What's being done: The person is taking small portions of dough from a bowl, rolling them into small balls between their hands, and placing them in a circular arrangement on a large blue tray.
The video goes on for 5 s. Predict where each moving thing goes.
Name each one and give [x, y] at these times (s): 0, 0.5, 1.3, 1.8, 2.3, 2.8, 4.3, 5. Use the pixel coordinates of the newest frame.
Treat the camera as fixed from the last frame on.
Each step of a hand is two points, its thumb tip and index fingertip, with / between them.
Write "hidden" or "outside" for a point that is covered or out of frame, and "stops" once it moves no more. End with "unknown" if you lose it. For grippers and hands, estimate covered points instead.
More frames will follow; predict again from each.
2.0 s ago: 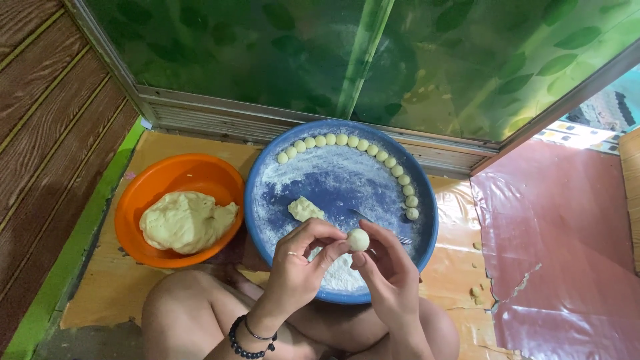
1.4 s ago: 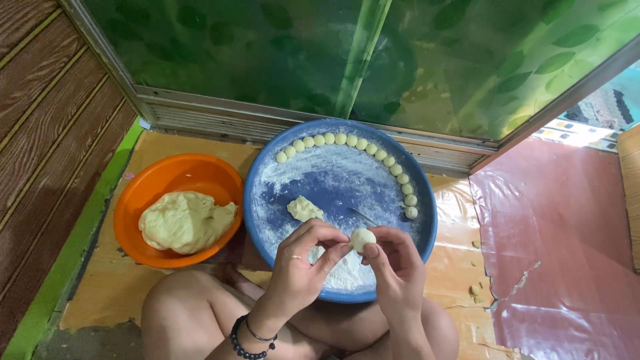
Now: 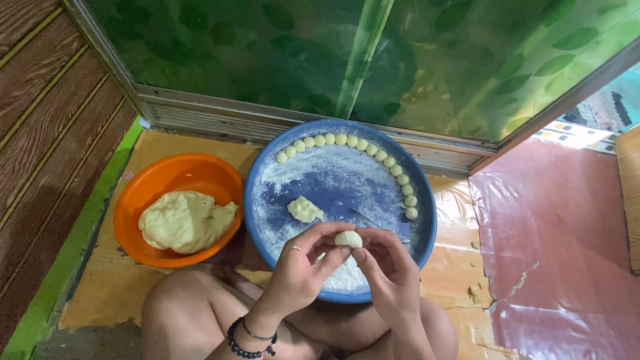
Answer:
left hand: [346, 254]/[353, 231] [335, 241]/[342, 224] [346, 256]/[347, 229] [350, 255]/[347, 220] [342, 246]/[349, 227] [347, 260]/[348, 229] [344, 243]/[342, 237] [341, 258]/[345, 253]
right hand: [356, 254]/[358, 235] [351, 256]/[357, 228] [368, 251]/[370, 236] [364, 255]/[368, 234] [360, 254]/[368, 240] [365, 257]/[372, 247] [346, 261]/[346, 235] [352, 253]/[359, 241]

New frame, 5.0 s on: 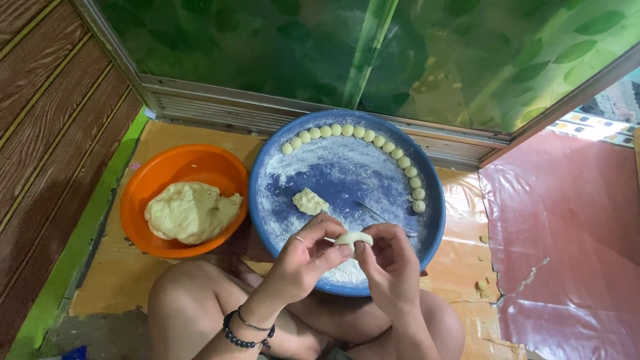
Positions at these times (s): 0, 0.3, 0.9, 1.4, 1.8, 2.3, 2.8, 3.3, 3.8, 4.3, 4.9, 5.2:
left hand: [347, 253]/[350, 248] [343, 248]/[352, 244] [347, 249]/[347, 233] [335, 236]/[341, 220] [339, 243]/[345, 223] [331, 236]/[336, 216] [335, 240]/[342, 224] [338, 243]/[344, 220] [336, 230]/[329, 238] [338, 232]/[343, 224] [331, 228]/[331, 228] [335, 231]/[337, 224]
right hand: [358, 248]/[365, 236] [351, 254]/[350, 237] [350, 260]/[349, 253] [370, 240]/[370, 226] [371, 243]/[365, 236] [367, 250]/[367, 234] [359, 248]/[364, 218] [377, 239]/[373, 227] [367, 249]/[368, 230] [374, 243]/[376, 230] [370, 250]/[369, 243] [373, 245]/[374, 230]

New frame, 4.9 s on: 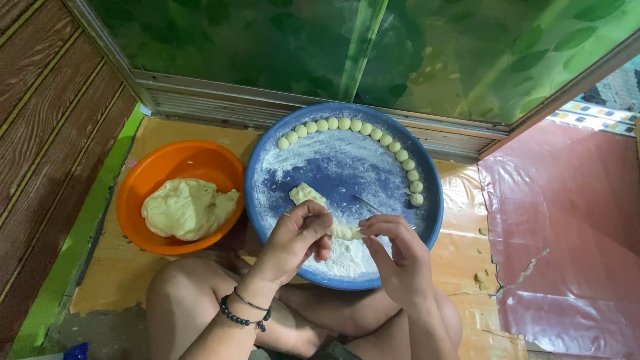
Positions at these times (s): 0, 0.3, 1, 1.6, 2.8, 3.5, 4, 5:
small piece of pale dough: [347, 232] [349, 224] [342, 248] [337, 239] [341, 223] [349, 231] [352, 237] [354, 217]
left hand: [327, 221]/[327, 222] [332, 224]/[333, 218] [343, 229]/[341, 232] [333, 205]/[339, 211] [335, 228]/[335, 212] [342, 238]/[350, 220] [342, 242]/[343, 231] [346, 242]/[356, 225]
right hand: [366, 243]/[365, 235] [370, 238]/[370, 223] [354, 255]/[355, 224] [348, 246]/[350, 235] [348, 244]/[355, 220] [355, 246]/[361, 228] [359, 250]/[362, 234] [357, 239]/[370, 224]

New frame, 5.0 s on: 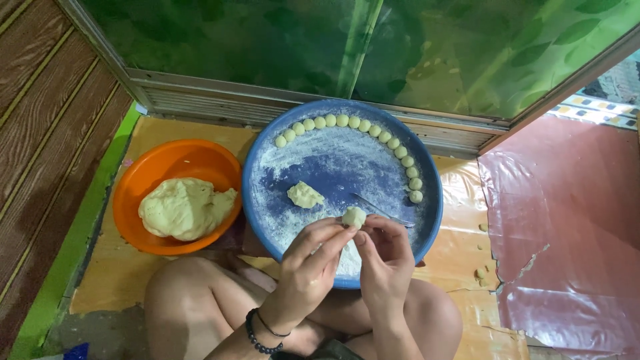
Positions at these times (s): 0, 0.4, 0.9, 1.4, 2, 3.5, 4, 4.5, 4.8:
small piece of pale dough: [354, 218] [358, 228] [354, 232] [357, 237] [355, 229] [353, 239] stops
left hand: [346, 244]/[356, 227] [342, 245]/[337, 225] [354, 252]/[352, 225] [345, 244]/[353, 227] [351, 244]/[348, 220] [345, 243]/[345, 233] [343, 236]/[346, 228] stops
right hand: [357, 239]/[370, 224] [370, 238]/[377, 216] [366, 243]/[370, 233] [373, 243]/[375, 231] [365, 237]/[369, 230] [367, 242]/[366, 231] [368, 239]/[363, 227] [369, 240]/[371, 223] [365, 246]/[367, 236]

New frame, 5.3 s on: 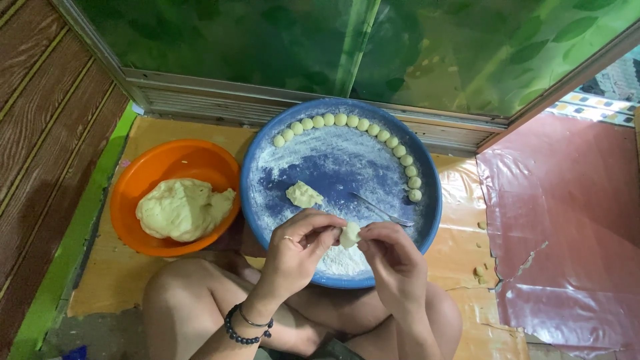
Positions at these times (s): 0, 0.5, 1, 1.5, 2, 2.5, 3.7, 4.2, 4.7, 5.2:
small piece of pale dough: [350, 235] [349, 233] [348, 230] [348, 231] [352, 231] [347, 244] stops
left hand: [336, 235]/[344, 225] [336, 232]/[340, 229] [336, 232]/[337, 227] [349, 244]/[345, 226] [345, 244]/[351, 226] [352, 259]/[355, 232] [352, 253]/[357, 237] [353, 255]/[358, 236] [351, 251]/[350, 243] [344, 251]/[352, 244]
right hand: [362, 246]/[362, 238] [358, 246]/[358, 232] [360, 243]/[364, 233] [352, 244]/[356, 221] [356, 240]/[359, 229] [353, 249]/[365, 200] [347, 251]/[371, 197] [347, 250]/[370, 194] [344, 256]/[364, 194] [343, 258]/[365, 194]

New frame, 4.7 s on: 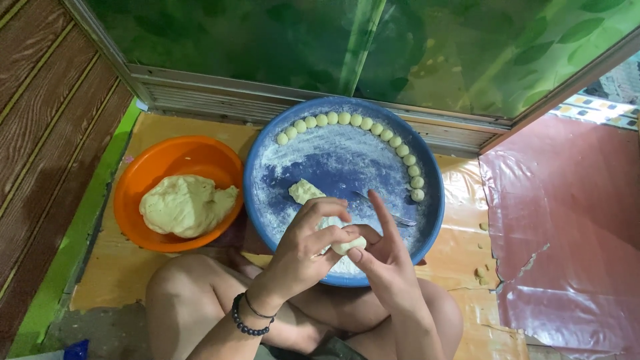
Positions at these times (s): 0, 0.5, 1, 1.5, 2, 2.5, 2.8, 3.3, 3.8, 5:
small piece of pale dough: [349, 244] [350, 246] [354, 243] [338, 228] [347, 240] [350, 231] [348, 236] [349, 237] [352, 224] [329, 221]
left hand: [355, 249]/[355, 240] [349, 249]/[357, 242] [353, 252]/[367, 238] [351, 239]/[339, 229] [359, 255]/[355, 230] [342, 234]/[347, 217] [355, 250]/[354, 226] [346, 239]/[342, 228] [339, 241]/[344, 209] [326, 233]/[326, 210]
right hand: [348, 254]/[369, 193] [348, 255]/[370, 193] [353, 249]/[368, 193] [351, 253]/[351, 221] [357, 252]/[366, 235] [348, 255]/[359, 215] [356, 249]/[357, 231] [358, 252]/[359, 241] [367, 241]/[371, 209] [349, 231]/[344, 220]

